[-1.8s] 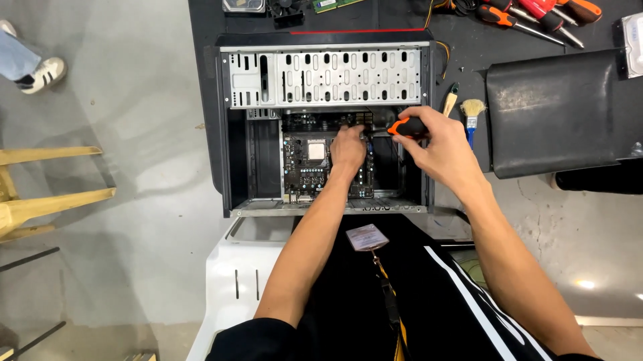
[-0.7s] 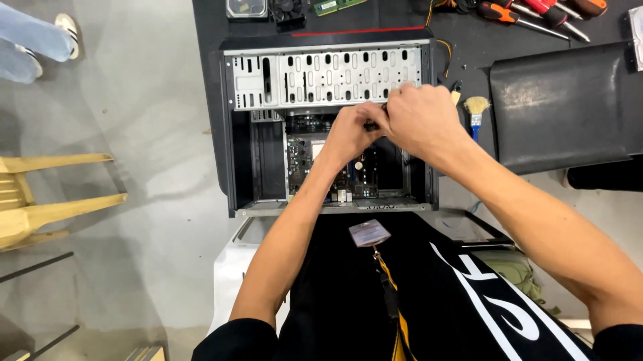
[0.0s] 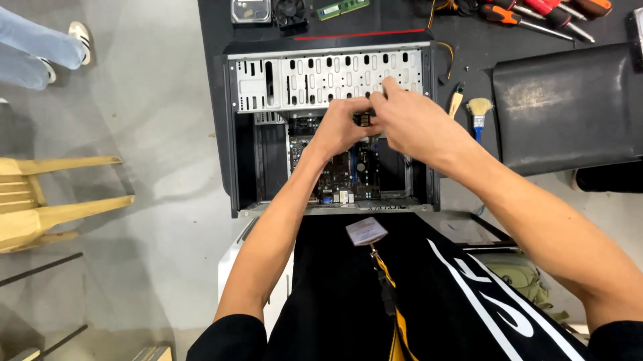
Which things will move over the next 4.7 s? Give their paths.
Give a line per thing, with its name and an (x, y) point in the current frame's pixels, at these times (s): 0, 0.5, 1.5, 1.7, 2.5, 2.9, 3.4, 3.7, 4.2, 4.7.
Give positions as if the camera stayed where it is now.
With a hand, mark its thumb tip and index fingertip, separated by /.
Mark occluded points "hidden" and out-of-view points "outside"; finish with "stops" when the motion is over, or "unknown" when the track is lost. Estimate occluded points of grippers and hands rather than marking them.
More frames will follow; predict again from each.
orange and black screwdriver: (368, 117) (376, 121) (510, 135) (522, 136) (434, 118) hidden hidden hidden hidden hidden
left hand: (382, 126)/(382, 120) (387, 132)/(395, 118) (362, 149)/(349, 148) (364, 149)/(352, 118) (364, 150)/(352, 124) (342, 165)/(337, 155) (241, 165)/(235, 175) (241, 140)/(233, 148) (253, 126)/(233, 135) (265, 127)/(240, 123)
right hand: (389, 121)/(383, 105) (387, 123)/(395, 110) (557, 115)/(569, 162) (581, 137)/(559, 159) (450, 124)/(432, 144) (449, 99)/(450, 117) (451, 53)/(435, 54) (411, 114)/(431, 92) (415, 116)/(429, 93) (414, 122)/(429, 102)

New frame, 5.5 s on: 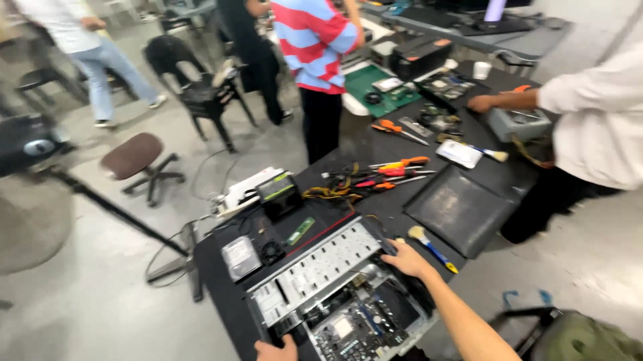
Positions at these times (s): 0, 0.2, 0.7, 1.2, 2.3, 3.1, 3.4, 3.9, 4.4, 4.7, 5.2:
bundle of thin front-panel wires: hidden hidden hidden hidden (364, 283) (365, 274) (362, 280) (370, 284) (365, 282) (349, 295) (351, 289)
right hand: (381, 256)/(381, 241) (383, 257)/(387, 240) (381, 255)/(385, 238) (388, 230)/(387, 236) (394, 237)/(386, 235) (366, 251)/(366, 247) (359, 254)/(358, 251) (373, 286)/(371, 282) (379, 288)/(374, 287) (385, 303)/(380, 308) (355, 284)/(354, 276)

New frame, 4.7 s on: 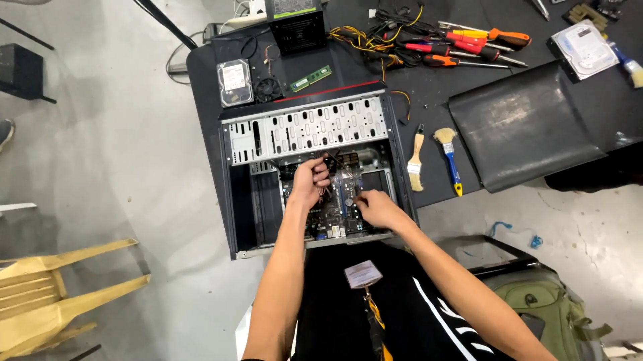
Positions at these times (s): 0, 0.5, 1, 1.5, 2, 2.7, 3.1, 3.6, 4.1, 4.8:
bundle of thin front-panel wires: (328, 178) (334, 173) (337, 184) (345, 181) (347, 177) (350, 178) (343, 176) (346, 182) (341, 177) (340, 170)
left hand: (322, 158)/(326, 156) (323, 160)/(328, 157) (329, 159)/(335, 151) (341, 161)/(348, 153) (353, 176)/(354, 170) (354, 190)/(354, 179) (341, 201)/(346, 195) (337, 202)/(346, 184) (331, 195)/(335, 178) (328, 174)/(334, 182)
right hand: (358, 203)/(354, 204) (340, 170)/(344, 161) (342, 192)/(342, 188) (352, 190)/(351, 192) (361, 189)/(356, 190) (358, 195)/(360, 190) (354, 190)/(355, 184) (354, 203)/(362, 191) (347, 200)/(351, 192) (347, 194)/(347, 187)

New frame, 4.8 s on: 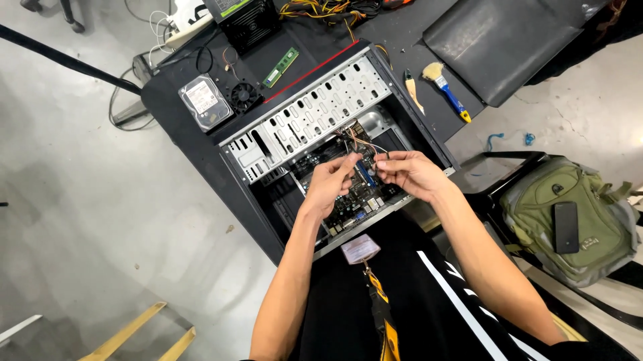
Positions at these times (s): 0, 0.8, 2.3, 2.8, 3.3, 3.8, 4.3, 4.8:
bundle of thin front-panel wires: (362, 144) (360, 146) (361, 146) (363, 145) (366, 146) (371, 152) (378, 154) (383, 145)
left hand: (355, 153)/(360, 158) (359, 154)/(359, 150) (366, 163)/(364, 147) (368, 165)/(366, 146) (375, 168)/(367, 148) (379, 176)/(374, 163) (384, 177)/(384, 181) (390, 173)/(388, 174)
right hand: (378, 165)/(374, 158) (365, 175)/(367, 166) (373, 168)/(375, 164) (378, 164)/(379, 160) (379, 168)/(379, 165) (383, 178)/(385, 176) (389, 180)/(390, 178) (404, 169)/(402, 168)

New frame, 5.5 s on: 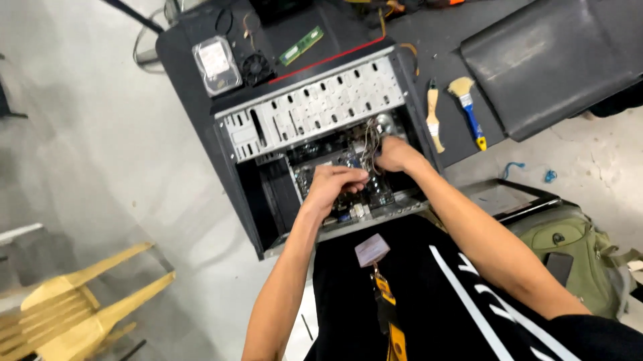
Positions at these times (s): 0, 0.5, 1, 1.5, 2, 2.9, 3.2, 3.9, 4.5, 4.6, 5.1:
bundle of thin front-panel wires: (370, 152) (367, 136) (366, 139) (376, 130) (378, 132) (375, 140) (374, 140) (372, 139) (371, 133) stops
left hand: (365, 175)/(365, 173) (357, 168)/(357, 166) (360, 165)/(359, 164) (368, 146)/(370, 141) (373, 145)/(373, 140) (364, 140)/(364, 132) (363, 139)/(362, 135) (368, 145)/(362, 147) (371, 147)/(364, 151) stops
right hand: (372, 159)/(380, 155) (385, 142)/(372, 141) (381, 142)/(383, 143) (388, 130)/(392, 136) (385, 136)/(386, 140) (371, 141)/(374, 149) (369, 141)/(374, 151) (375, 143)/(374, 149) (378, 127)/(385, 129) (379, 128)/(388, 128) (379, 129)/(391, 132)

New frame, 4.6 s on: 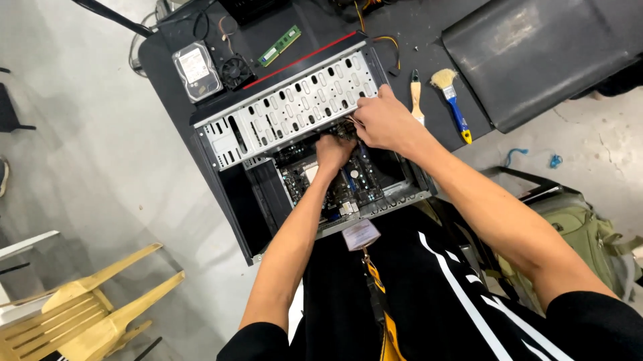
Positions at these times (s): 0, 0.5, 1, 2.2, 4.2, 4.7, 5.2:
bundle of thin front-panel wires: (352, 123) (355, 125) (355, 125) (353, 128) hidden (356, 143) (351, 148)

